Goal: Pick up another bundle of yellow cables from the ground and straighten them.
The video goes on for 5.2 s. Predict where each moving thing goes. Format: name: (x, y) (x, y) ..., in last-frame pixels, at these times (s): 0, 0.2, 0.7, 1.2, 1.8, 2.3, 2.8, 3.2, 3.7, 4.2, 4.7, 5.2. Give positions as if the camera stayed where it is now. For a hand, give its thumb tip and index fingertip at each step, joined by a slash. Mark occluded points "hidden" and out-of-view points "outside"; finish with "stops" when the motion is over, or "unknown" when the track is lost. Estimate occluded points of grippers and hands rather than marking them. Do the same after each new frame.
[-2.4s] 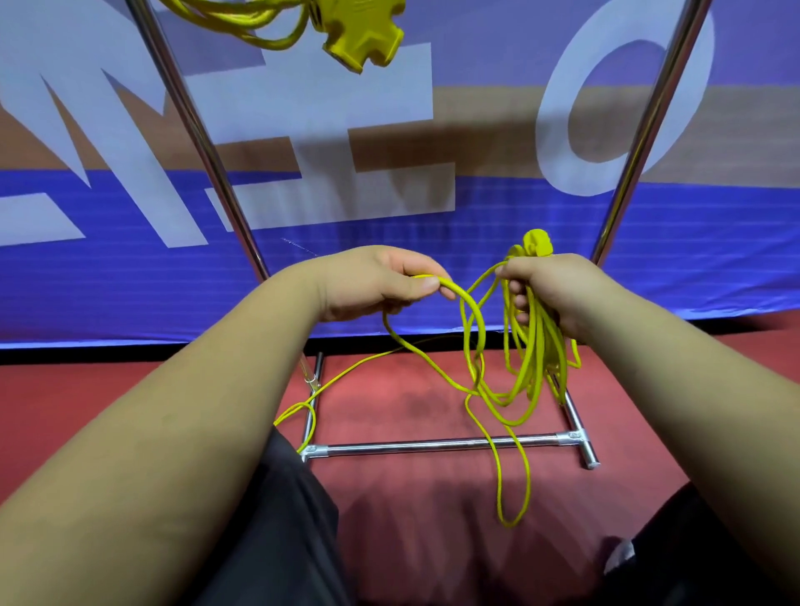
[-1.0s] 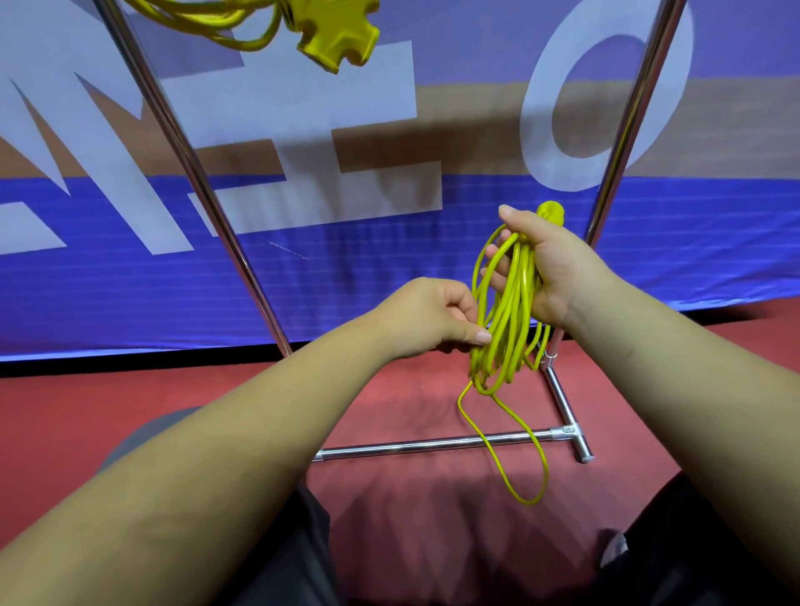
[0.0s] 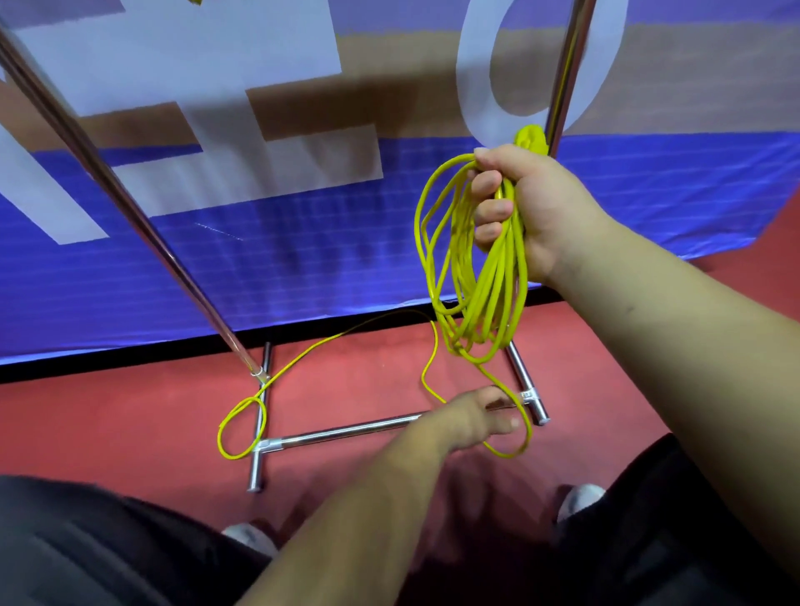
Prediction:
yellow cable bundle with plug: (485, 265) (488, 261) (484, 259) (468, 265) (425, 261) (394, 291) (415, 284) (434, 269) (444, 258) (448, 266) (453, 274) (454, 293)
left hand: (515, 425)/(516, 407) (491, 445)/(493, 425) (379, 314)/(384, 319) (281, 188)/(291, 197) (317, 233)/(336, 251) (294, 165)/(326, 170) (360, 312)/(368, 312) (413, 307)/(416, 305) (462, 364)/(454, 306) (456, 325)/(448, 312) (389, 359)/(367, 326) (428, 465)/(440, 440)
right hand: (472, 156)/(478, 171) (482, 151)/(485, 167) (485, 154)/(488, 167) (426, 205)/(449, 208) (407, 232)/(419, 236) (377, 250)/(367, 253) (397, 203)/(404, 220) (414, 180)/(417, 199) (433, 178)/(430, 187) (426, 181)/(421, 193) (435, 192)/(443, 196) (436, 218)/(435, 224)

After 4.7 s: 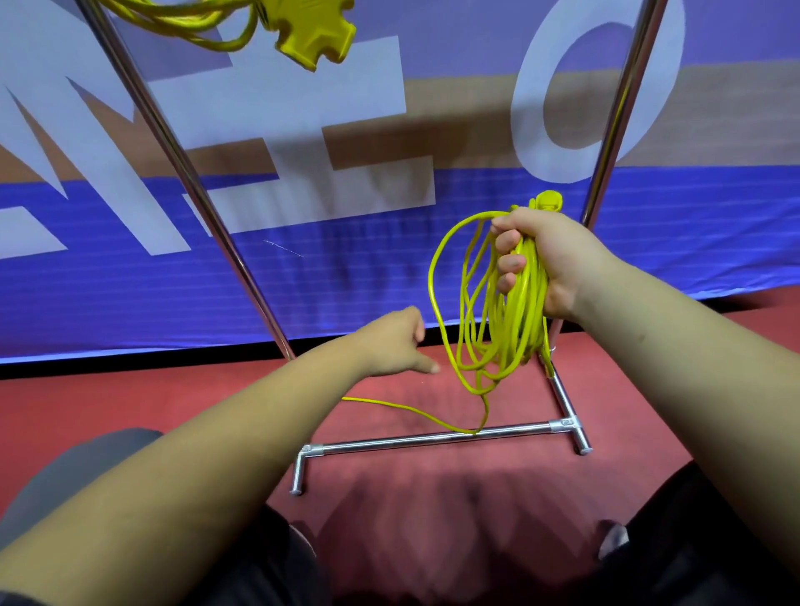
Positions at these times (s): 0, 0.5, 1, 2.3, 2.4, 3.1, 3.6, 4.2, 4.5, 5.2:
yellow cable bundle with plug: (505, 297) (501, 315) (515, 316) (444, 318) (446, 319) (480, 297) (485, 292) (482, 285) (488, 307) (494, 332)
left hand: (437, 374)/(417, 342) (467, 483)/(479, 460) (404, 395)/(394, 397) (401, 246)/(401, 252) (392, 250)/(397, 265) (456, 324)/(440, 323) (458, 411)/(451, 389) (413, 373)/(393, 383) (396, 347)/(403, 350) (365, 265)/(360, 272)
right hand: (492, 222)/(499, 226) (492, 245)/(491, 251) (494, 253)/(499, 255) (424, 270)/(418, 285) (428, 263)/(428, 279) (456, 229)/(455, 235) (481, 219)/(482, 231) (475, 212)/(488, 218) (455, 251)/(463, 256) (458, 282)/(467, 286)

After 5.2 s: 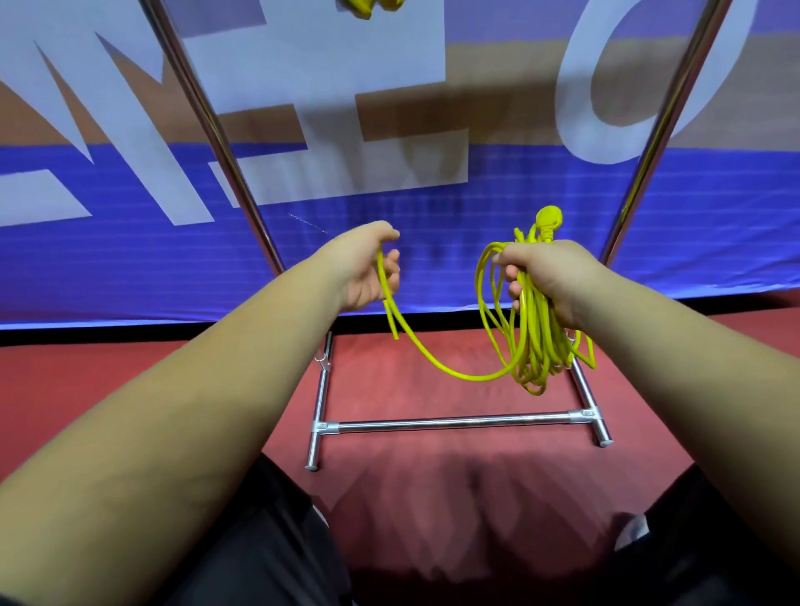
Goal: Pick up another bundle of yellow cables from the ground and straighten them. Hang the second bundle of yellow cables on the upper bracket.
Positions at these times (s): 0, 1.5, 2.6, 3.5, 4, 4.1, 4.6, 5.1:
yellow cable bundle with plug: (531, 315) (486, 346) (487, 289) outside outside outside outside outside
left hand: (397, 241)/(392, 248) (448, 305)/(498, 227) (452, 233)/(448, 215) outside outside outside outside outside
right hand: (495, 262)/(505, 265) (462, 294)/(476, 299) (535, 244)/(522, 215) outside unknown

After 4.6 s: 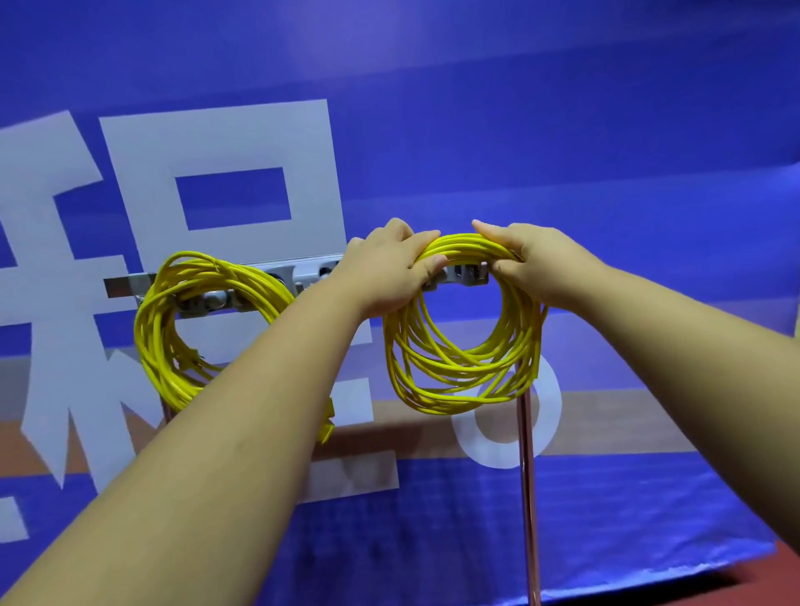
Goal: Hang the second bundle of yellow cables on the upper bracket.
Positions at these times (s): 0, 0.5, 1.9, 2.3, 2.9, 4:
left hand: (440, 253)/(437, 233) (427, 259)/(445, 223) (431, 288)/(419, 258) (433, 252)/(410, 250) (408, 243)/(409, 247) (414, 271)/(408, 249)
right hand: (494, 262)/(475, 220) (495, 238)/(502, 235) (500, 276)/(503, 243) (498, 253)/(504, 248) (502, 235)/(492, 238) (509, 258)/(501, 233)

